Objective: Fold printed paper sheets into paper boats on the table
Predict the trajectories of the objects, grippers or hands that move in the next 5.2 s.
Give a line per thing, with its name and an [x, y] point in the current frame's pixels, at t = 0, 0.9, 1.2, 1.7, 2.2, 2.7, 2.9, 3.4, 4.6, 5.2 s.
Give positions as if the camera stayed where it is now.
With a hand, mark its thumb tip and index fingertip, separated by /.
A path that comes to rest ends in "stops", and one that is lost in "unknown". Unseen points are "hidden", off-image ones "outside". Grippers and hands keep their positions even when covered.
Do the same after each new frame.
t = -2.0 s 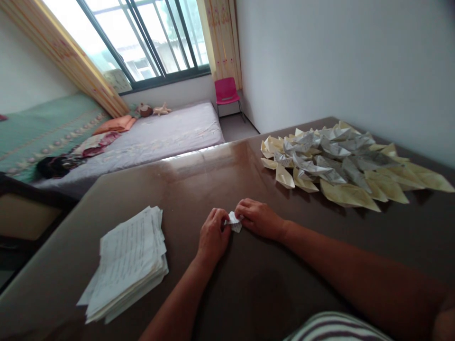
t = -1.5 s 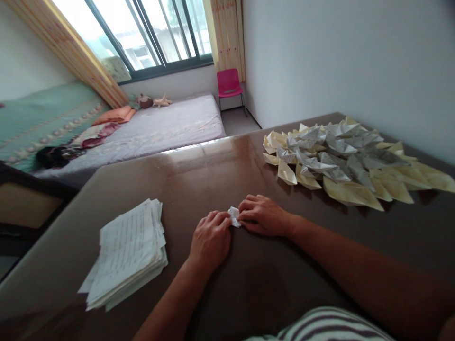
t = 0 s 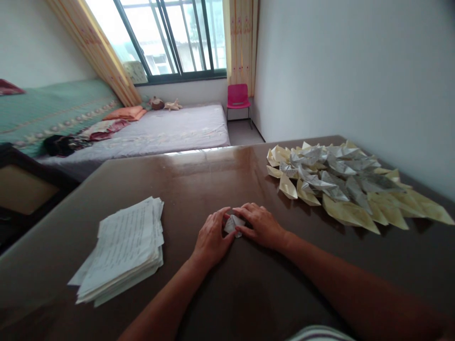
white printed paper boat: [234, 224] [235, 221] [234, 214] [231, 207] [232, 206] [232, 209] [232, 209] [234, 211] [233, 213] [233, 209]
left hand: [233, 229]/[231, 212] [227, 216]/[230, 217] [221, 212]/[223, 213] [218, 212]/[216, 206] [225, 217]/[227, 217] [224, 214]/[218, 216] [222, 211]/[214, 215] [227, 216]/[225, 217] [227, 216]/[223, 217] [223, 219]/[220, 217]
right hand: [237, 227]/[233, 212] [239, 214]/[240, 216] [243, 206]/[245, 208] [248, 200]/[249, 201] [247, 203]/[247, 204] [246, 202]/[248, 203] [245, 202]/[247, 204] [239, 212]/[241, 208] [239, 208]/[240, 210] [248, 204]/[247, 200]

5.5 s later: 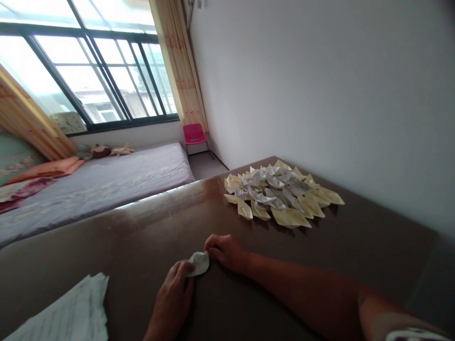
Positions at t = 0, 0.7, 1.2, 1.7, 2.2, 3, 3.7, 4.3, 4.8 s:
white printed paper boat: [198, 263] [274, 189] hidden hidden hidden hidden hidden hidden hidden
printed paper sheet: [60, 315] [60, 315] [60, 315] outside outside outside outside [173, 281] [179, 265]
left hand: [192, 275]/[194, 269] [56, 323]/[62, 299] outside outside outside outside outside [198, 298]/[193, 280] [177, 275]/[165, 251]
right hand: [210, 252]/[205, 254] [274, 201]/[275, 186] [248, 267]/[242, 262] [253, 272]/[245, 266] [250, 272]/[244, 266] [251, 273]/[244, 266] [249, 281]/[242, 277] [213, 274]/[212, 279] [207, 249]/[215, 250]

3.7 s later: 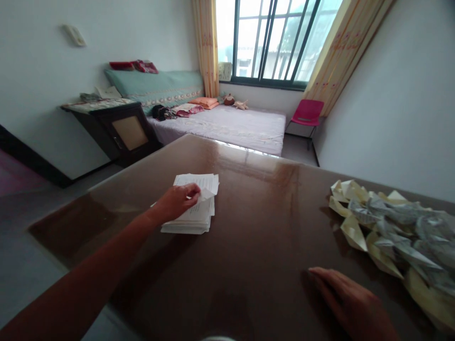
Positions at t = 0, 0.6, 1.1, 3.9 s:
printed paper sheet: [195, 197] [274, 222] [275, 215] hidden
left hand: [200, 197]/[199, 197] [275, 247]/[273, 232] [261, 216]/[259, 193] unknown
right hand: [319, 286]/[310, 274] [290, 244]/[284, 245] [289, 221]/[294, 228] [424, 310]/[424, 306]

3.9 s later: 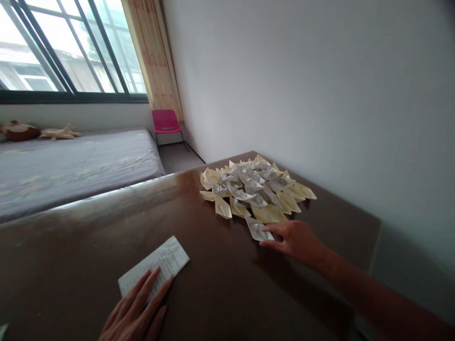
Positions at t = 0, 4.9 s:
right hand: [263, 237]/[264, 231] [303, 249]/[299, 248]

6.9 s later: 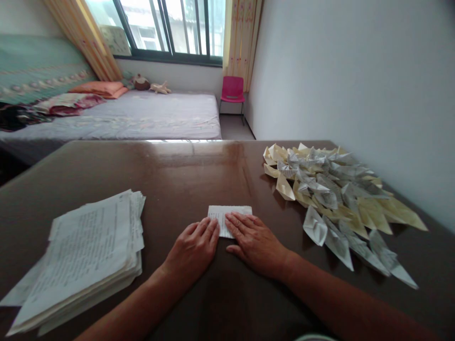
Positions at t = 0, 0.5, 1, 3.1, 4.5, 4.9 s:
left hand: [209, 236]/[218, 227] [201, 235]/[219, 230] [195, 232]/[215, 225] [206, 233]/[216, 226] [206, 244]/[212, 237] [219, 248]/[224, 226]
right hand: [228, 250]/[224, 222] [227, 240]/[221, 230] [230, 242]/[227, 238] [348, 261]/[333, 237] [228, 211]/[237, 215] [228, 212]/[235, 215]

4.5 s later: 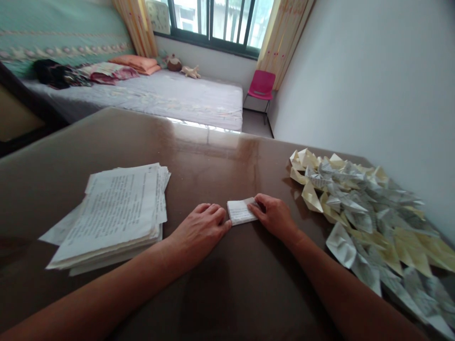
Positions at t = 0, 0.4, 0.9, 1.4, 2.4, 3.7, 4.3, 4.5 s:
left hand: [226, 232]/[232, 227] [239, 239]/[246, 219] [234, 239]/[247, 223] [235, 237]/[243, 225] [226, 217]/[224, 216] [231, 228]/[240, 223] [227, 229]/[234, 226] [227, 228]/[233, 226]
right hand: [251, 205]/[258, 211] [250, 206]/[256, 211] [251, 204]/[251, 192] [248, 260]/[250, 217] [242, 207]/[237, 208] [254, 234]/[248, 235] [251, 215]/[254, 220] [249, 214]/[255, 218]

